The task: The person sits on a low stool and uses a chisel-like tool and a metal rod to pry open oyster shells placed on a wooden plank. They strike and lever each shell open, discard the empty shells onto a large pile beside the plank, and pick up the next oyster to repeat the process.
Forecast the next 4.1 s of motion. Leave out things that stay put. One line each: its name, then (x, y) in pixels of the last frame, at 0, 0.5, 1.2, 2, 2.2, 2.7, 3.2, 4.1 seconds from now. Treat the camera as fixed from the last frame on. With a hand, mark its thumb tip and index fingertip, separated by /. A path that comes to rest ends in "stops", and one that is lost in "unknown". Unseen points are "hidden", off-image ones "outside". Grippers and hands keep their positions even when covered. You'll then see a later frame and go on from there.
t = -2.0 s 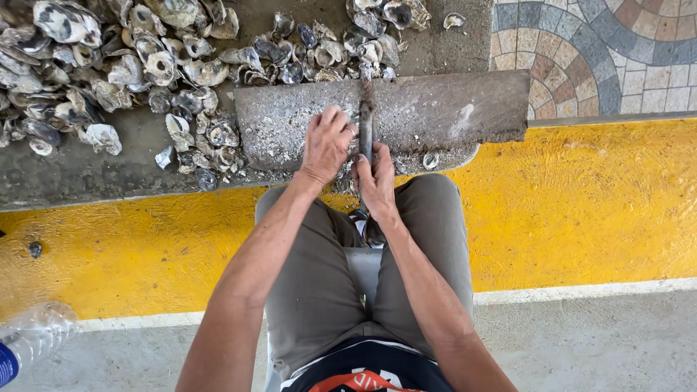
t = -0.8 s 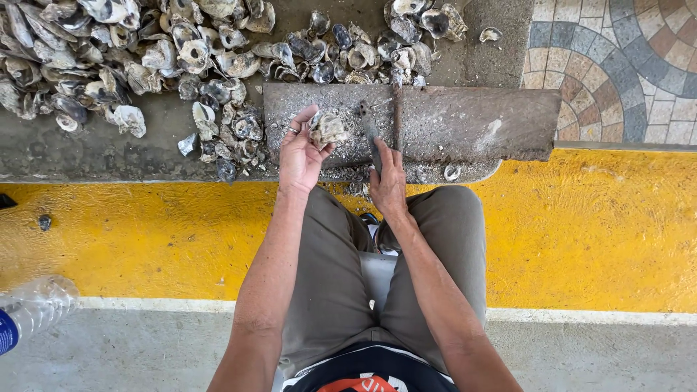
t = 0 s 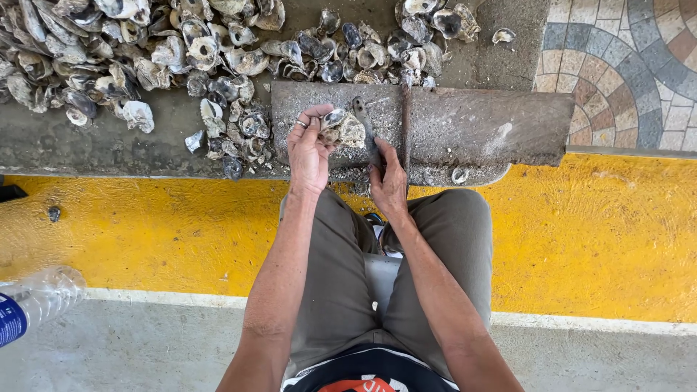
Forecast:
flat metal chisel tool: (368, 136) (356, 146) (331, 134) stops
rusty metal rod hammer: (405, 131) (405, 131) (405, 131) (407, 128) (411, 132) (374, 152) (379, 149) (385, 156)
large oyster shell: (342, 128) (344, 130) (358, 135) (364, 120) (361, 121) (355, 116) (353, 116) (351, 111)
left hand: (317, 118)/(324, 112) (317, 119)/(324, 117) (346, 112)/(347, 106) (368, 134)/(357, 115) (367, 137)/(356, 117) (356, 130)/(344, 107) (356, 129)/(343, 106) (352, 126)/(342, 104)
right hand: (374, 168)/(378, 139) (359, 165)/(365, 141) (366, 152)/(372, 124) (401, 169)/(417, 143) (409, 162)/(419, 147) (391, 183)/(400, 154) (398, 188)/(408, 156) (396, 194)/(404, 164)

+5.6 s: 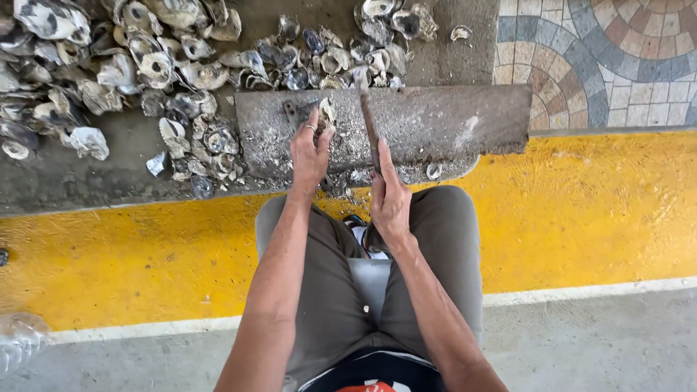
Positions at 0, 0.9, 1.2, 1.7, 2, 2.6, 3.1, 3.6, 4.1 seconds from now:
rusty metal rod hammer: (371, 131) (363, 142) (354, 143) (359, 142) (365, 141) (373, 138) (379, 131) (378, 144) (370, 147)
large oyster shell: (326, 117) (320, 113) (324, 121) (327, 118) (328, 115) (333, 114) (327, 116) (324, 124) (336, 127)
left hand: (329, 127)/(314, 105) (325, 134)/(318, 114) (334, 141)/(331, 129) (330, 117)/(333, 126) (330, 129)/(326, 133) (326, 107)/(324, 107) (311, 114)/(310, 114) (312, 117)/(313, 111) (314, 121)/(313, 120)

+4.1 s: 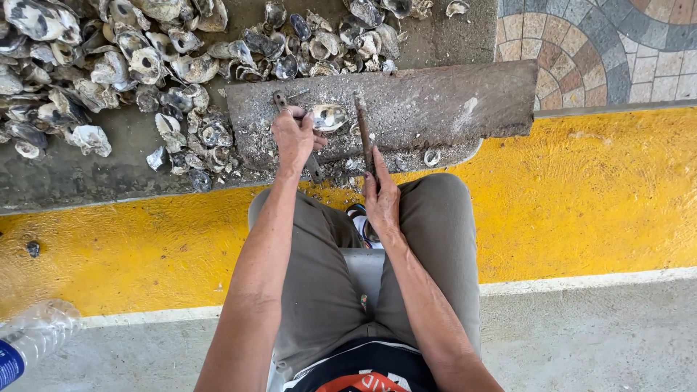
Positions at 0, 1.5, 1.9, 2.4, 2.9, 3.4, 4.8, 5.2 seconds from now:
flat metal chisel tool: (298, 137) (316, 123) (322, 122) (322, 128) (319, 126) (352, 140) (338, 116) (338, 116)
rusty metal rod hammer: (365, 139) (377, 141) (376, 139) (373, 114) (369, 114) (373, 132) (370, 104) (374, 112)
large oyster shell: (328, 117) (328, 117) (328, 117) (328, 117) (328, 117) (338, 128) (326, 108) (320, 132)
left hand: (309, 114)/(308, 113) (317, 132)/(311, 119) (322, 132)/(315, 117) (324, 138)/(318, 116) (323, 141)/(316, 120) (345, 168)/(338, 138) (316, 117)/(308, 114) (310, 136)/(306, 132)
right hand: (367, 176)/(376, 147) (373, 174)/(385, 149) (373, 173)/(384, 147) (378, 167)/(390, 136) (375, 167)/(378, 136) (356, 162)/(365, 161) (347, 139)/(365, 133) (364, 134)/(364, 136)

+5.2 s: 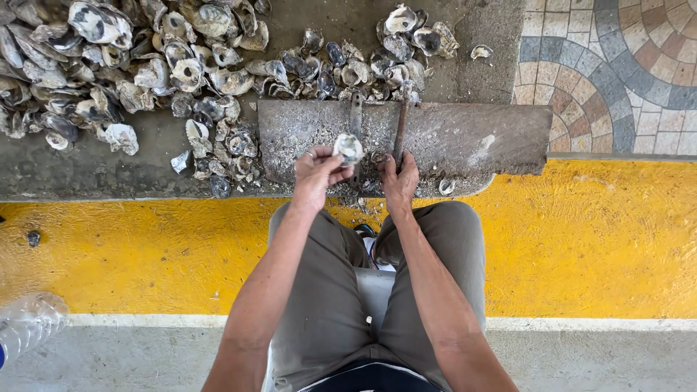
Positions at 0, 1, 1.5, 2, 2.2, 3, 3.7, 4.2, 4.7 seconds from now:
flat metal chisel tool: (356, 131) (356, 131) (356, 131) (362, 121) (351, 128) (370, 130) (366, 134) (366, 130) (351, 152)
rusty metal rod hammer: (400, 136) (409, 126) (407, 122) (407, 128) (405, 143) (408, 150) (399, 152) (406, 140) (413, 148)
small dark oyster shell: (377, 161) (377, 161) (377, 161) (377, 161) (377, 161) (377, 161) (377, 161) (377, 161) (367, 111)
small white oyster shell: (401, 19) (416, 11) (406, 14) (406, 14) hidden hidden hidden hidden hidden
left hand: (339, 153)/(334, 148) (405, 39)/(419, 26) (388, 89)/(400, 80) (370, 151)/(355, 127) (347, 147)/(340, 138) (359, 143)/(360, 124) (354, 145)/(362, 124) (355, 145)/(359, 124) (344, 151)/(359, 153)
right hand: (388, 155)/(388, 157) (401, 147)/(400, 148) (401, 143)/(401, 144) (399, 152)/(396, 153) (397, 180)/(393, 182) (399, 182)/(395, 180) (405, 183)/(422, 156) (408, 179)/(424, 152) (410, 185)/(424, 161)

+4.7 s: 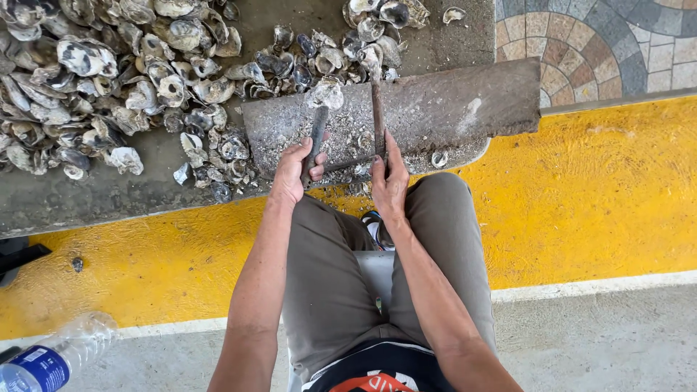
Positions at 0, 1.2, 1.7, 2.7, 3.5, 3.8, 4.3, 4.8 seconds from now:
flat metal chisel tool: (316, 136) (307, 127) (324, 133) (343, 146) (315, 128) (321, 125) stops
rusty metal rod hammer: (378, 122) (361, 123) (358, 124) (351, 112) stops
small dark oyster shell: (326, 94) (330, 103) (347, 110) (348, 118) (350, 122) (352, 122) (331, 136) hidden
left hand: (308, 137)/(325, 136) (310, 142)/(305, 128) (329, 150)/(321, 135) (357, 161)/(343, 157) (323, 141)/(309, 123) (329, 147)/(315, 115) (337, 138)/(331, 137) outside/(2, 32)
right hand: (379, 159)/(388, 132) (372, 161)/(371, 127) (359, 140)/(368, 119) (363, 125)/(366, 137) (355, 134)/(354, 145) (357, 134)/(357, 144) (351, 151)/(354, 141) (363, 146)/(363, 136)

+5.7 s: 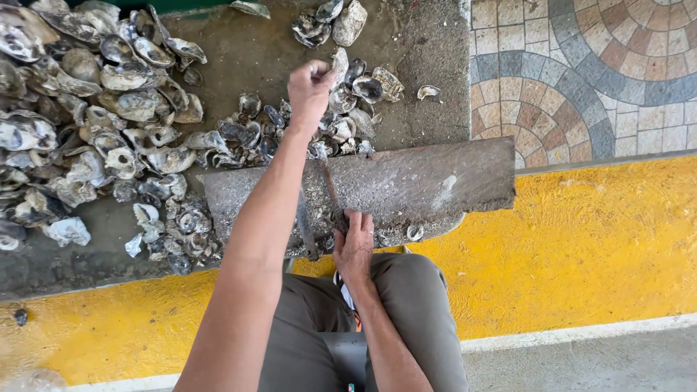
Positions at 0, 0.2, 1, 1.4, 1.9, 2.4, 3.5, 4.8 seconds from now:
flat metal chisel tool: (305, 220) (305, 220) (305, 220) (293, 208) (281, 253) (287, 240) (290, 237) (317, 239)
rusty metal rod hammer: (333, 196) (331, 200) (362, 212) (361, 210) (356, 224) (347, 230) (331, 251) (334, 195)
small white oyster shell: (339, 66) (323, 102) (326, 199) (328, 200) (328, 200) (328, 200) (328, 200) (345, 199)
left hand: (333, 75)/(333, 74) (312, 111)/(314, 115) (329, 221)/(315, 211) (300, 224)/(289, 219) (276, 243)/(290, 253) (284, 236)/(290, 244) (287, 242)/(287, 245) (312, 244)/(311, 245)
right hand: (341, 232)/(348, 210) (341, 231)/(347, 211) (354, 247)/(359, 241) (356, 248)/(358, 243) (350, 258)/(353, 256) (347, 264)/(349, 261) (351, 285)/(349, 266) (354, 207)/(351, 199)

